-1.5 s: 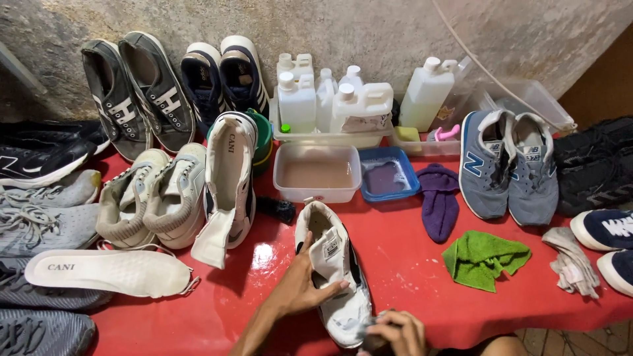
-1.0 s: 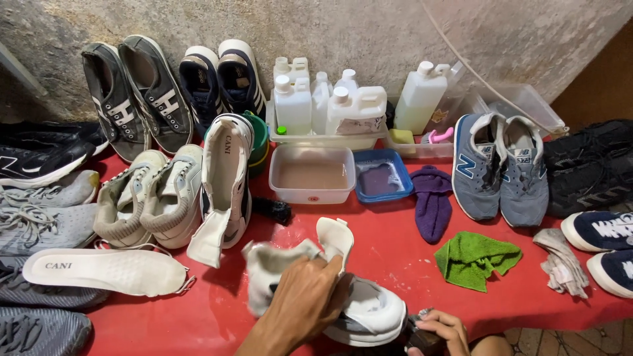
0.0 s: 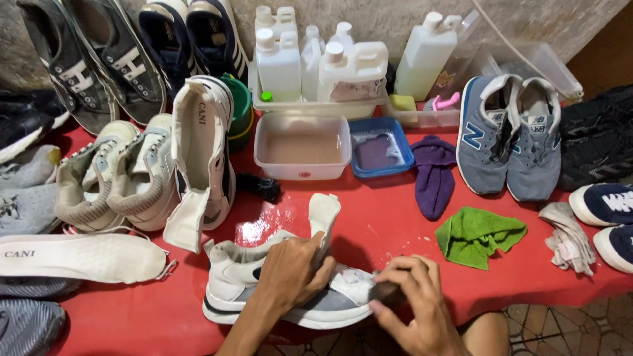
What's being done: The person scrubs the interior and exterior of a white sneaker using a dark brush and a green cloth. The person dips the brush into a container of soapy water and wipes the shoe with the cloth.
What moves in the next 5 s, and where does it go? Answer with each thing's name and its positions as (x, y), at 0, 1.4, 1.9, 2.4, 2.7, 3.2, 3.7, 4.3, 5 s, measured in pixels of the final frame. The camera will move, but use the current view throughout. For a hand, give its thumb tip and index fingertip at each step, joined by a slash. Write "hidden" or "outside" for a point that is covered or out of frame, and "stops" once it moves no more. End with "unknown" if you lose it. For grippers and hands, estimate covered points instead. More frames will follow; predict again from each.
dark wooden scrub brush: (386, 293) (378, 311) (379, 296) (391, 290) (385, 304) (388, 317) (413, 274) (381, 323) (384, 325)
left hand: (327, 259)/(318, 256) (335, 259)/(327, 253) (335, 260)/(330, 247) (332, 259)/(328, 248) (331, 260)/(327, 254) (333, 261)/(329, 256) (331, 265)/(324, 262) (328, 265)/(321, 266) (326, 264)/(314, 270)
right hand: (366, 319)/(369, 293) (360, 317)/(362, 296) (365, 309)/(366, 286) (372, 313)/(375, 290) (365, 325)/(367, 302) (364, 331)/(366, 304) (398, 282)/(398, 268) (369, 331)/(369, 308) (360, 329)/(365, 303)

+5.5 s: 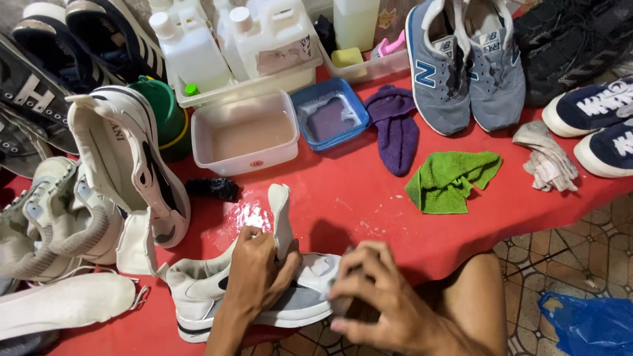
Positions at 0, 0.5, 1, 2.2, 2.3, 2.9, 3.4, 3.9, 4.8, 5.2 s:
dark wooden scrub brush: (356, 300) (333, 297) (325, 291) (345, 289) (363, 250) (353, 290) (358, 285) (357, 291) (366, 262) (359, 280)
left hand: (293, 249)/(278, 260) (294, 250)/(280, 260) (296, 252)/(282, 262) (297, 252)/(280, 265) (297, 252)/(283, 263) (294, 248)/(278, 262) (295, 248)/(279, 264) (295, 247)/(274, 266) (296, 247)/(285, 259) (297, 248)/(290, 255)
right hand: (336, 313)/(336, 285) (318, 310)/(322, 283) (308, 309)/(308, 282) (329, 307)/(327, 286) (336, 292)/(336, 273) (338, 320)/(338, 293) (345, 312)/(346, 283) (343, 315)/(345, 284) (352, 285)/(355, 266) (348, 289)/(348, 266)

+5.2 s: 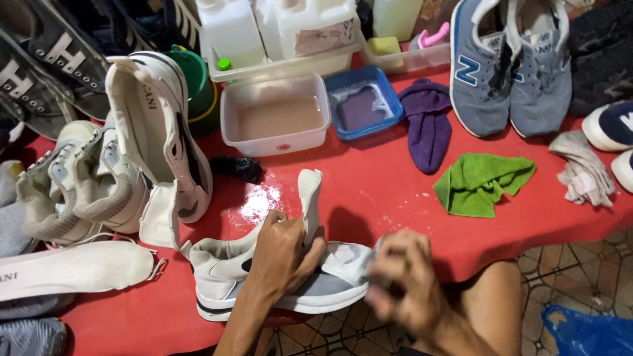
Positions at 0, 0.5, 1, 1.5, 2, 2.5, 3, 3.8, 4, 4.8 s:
white and grey sneaker: (279, 277) (276, 280) (288, 261) (284, 255) (290, 263) (307, 235) (307, 235) (307, 237) (307, 235) (303, 233)
dark wooden scrub brush: (383, 277) (372, 270) (415, 227) (393, 242) (357, 295) (355, 281) (344, 270) (341, 284) (352, 284) (331, 310)
left hand: (320, 237)/(312, 243) (322, 243)/(316, 248) (324, 254)/(309, 248) (294, 267)/(285, 276) (290, 261)/(278, 248) (299, 240)/(293, 241) (303, 235)/(304, 232) (301, 234)/(303, 233) (301, 234)/(301, 239) (297, 233)/(296, 239)
right hand: (370, 285)/(372, 261) (353, 286)/(357, 260) (393, 238)/(404, 218) (377, 257)/(384, 236) (343, 312)/(351, 287) (334, 315)/(339, 288) (328, 321)/(325, 295) (324, 320)/(319, 291) (327, 321)/(329, 295) (320, 330)/(325, 301)

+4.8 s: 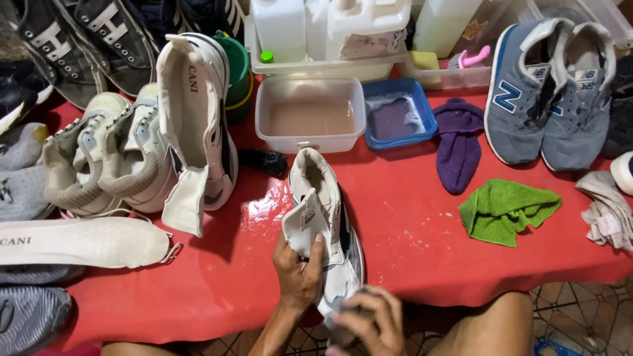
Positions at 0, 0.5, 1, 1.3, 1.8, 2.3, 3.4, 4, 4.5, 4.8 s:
dark wooden scrub brush: (347, 319) (355, 316) (357, 315) (379, 298) (391, 280) (377, 289) (368, 315) (373, 297) (369, 307) (360, 315)
right hand: (335, 339)/(340, 310) (339, 330)/(343, 305) (347, 336)/(351, 306) (357, 327)/(364, 296) (360, 322)/(367, 299) (352, 327)/(357, 299) (353, 335)/(356, 304) (347, 325)/(355, 299) (350, 330)/(354, 299) (341, 336)/(351, 308)

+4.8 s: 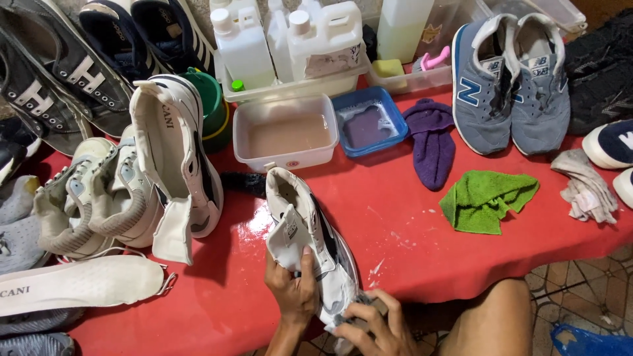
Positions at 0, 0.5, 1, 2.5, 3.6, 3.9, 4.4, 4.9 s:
dark wooden scrub brush: (353, 322) (359, 316) (369, 315) (357, 272) (413, 222) stops
green cloth: (485, 200) (485, 200) (485, 200) (485, 200) (466, 203) (358, 250) (362, 268) (367, 297)
left hand: (305, 251)/(306, 263) (305, 250)/(305, 254) (304, 250)/(303, 252) (303, 253)/(305, 250) (325, 257)/(316, 255) (327, 252)/(318, 250) (321, 254)/(317, 255) (329, 243)/(319, 255)
right hand: (338, 346)/(345, 317) (346, 337)/(353, 311) (350, 331)/(351, 317) (332, 311)/(334, 289) (455, 215)/(468, 184) (355, 259)/(347, 228) (355, 273)/(351, 252) (360, 293)/(355, 279)

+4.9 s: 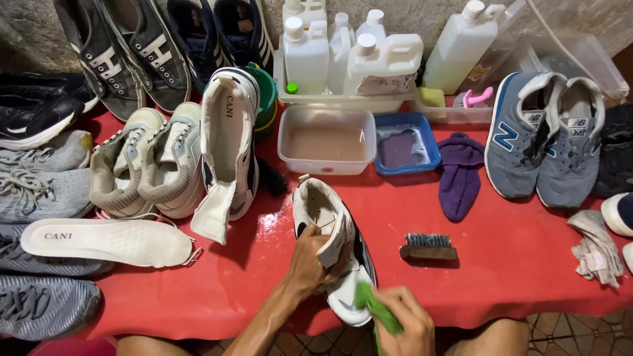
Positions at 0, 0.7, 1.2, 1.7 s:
green cloth: (377, 309) (343, 310) (344, 294) (360, 297)
left hand: (348, 251)/(335, 260) (334, 252)/(335, 247) (324, 259)/(335, 253) (338, 253)/(337, 253)
right hand: (371, 303)/(369, 290) (366, 307)/(341, 294) (351, 304)/(329, 295) (375, 313)/(348, 302)

